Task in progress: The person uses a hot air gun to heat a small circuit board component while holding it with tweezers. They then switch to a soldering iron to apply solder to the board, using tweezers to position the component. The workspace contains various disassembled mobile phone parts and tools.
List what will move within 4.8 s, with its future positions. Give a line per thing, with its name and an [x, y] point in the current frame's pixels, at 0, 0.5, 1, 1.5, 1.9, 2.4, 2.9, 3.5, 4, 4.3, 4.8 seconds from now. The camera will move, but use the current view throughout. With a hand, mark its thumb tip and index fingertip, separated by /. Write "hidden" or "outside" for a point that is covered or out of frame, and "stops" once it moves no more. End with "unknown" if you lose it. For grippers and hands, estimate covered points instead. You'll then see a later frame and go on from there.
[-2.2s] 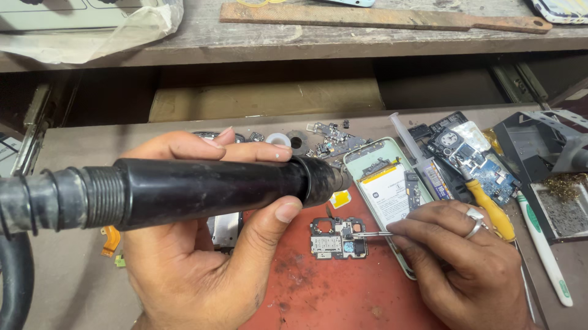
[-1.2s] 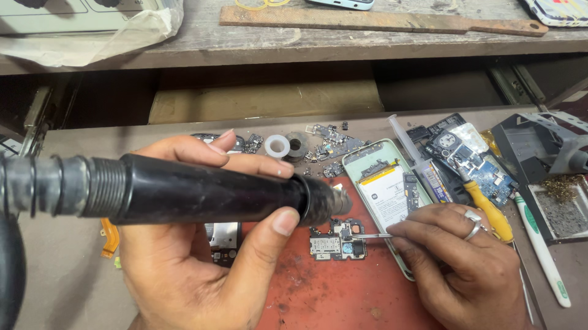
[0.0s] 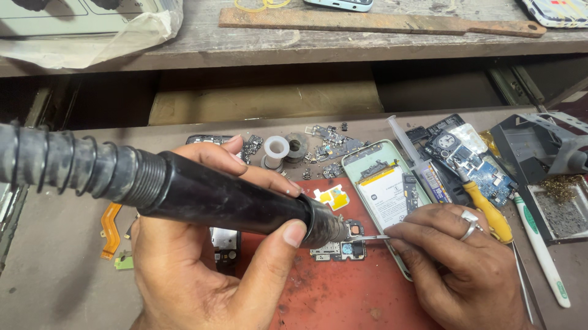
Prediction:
left hand: [290, 221]/[233, 160] [290, 221]/[242, 164] [287, 218]/[233, 156] [287, 217]/[236, 160] [290, 225]/[250, 166] stops

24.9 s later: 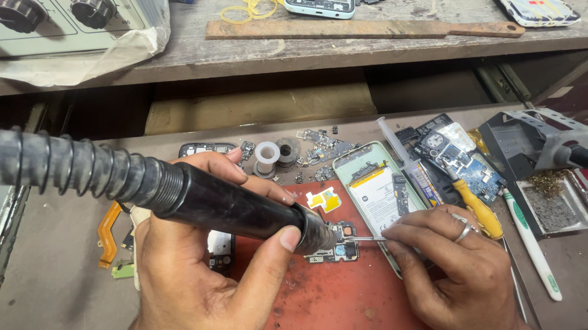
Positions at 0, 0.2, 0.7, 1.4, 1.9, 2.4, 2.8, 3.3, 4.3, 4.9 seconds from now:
black hot air gun handpiece: [236, 208] [235, 208] [238, 210] [232, 210] [228, 209] [228, 210] [229, 209] [240, 210] [109, 290] outside
metal tweezers: [380, 239] [381, 240] [380, 241] [380, 241] [380, 240] [382, 239] [393, 233] [398, 230] [431, 210] [309, 157]
left hand: [284, 228]/[237, 172] [284, 226]/[236, 173] [286, 231]/[241, 178] [283, 227]/[235, 176] [282, 226]/[236, 179] [282, 228]/[234, 177] [285, 227]/[235, 176] [291, 231]/[243, 176] [237, 237]/[107, 214] unknown
right hand: [396, 245]/[394, 232] [394, 246]/[394, 233] [390, 247]/[390, 234] [392, 247]/[392, 236] [392, 246]/[392, 234] [393, 244]/[394, 232] [405, 238]/[404, 223] [412, 235]/[409, 223] [437, 222]/[443, 201] [320, 172]/[292, 146]

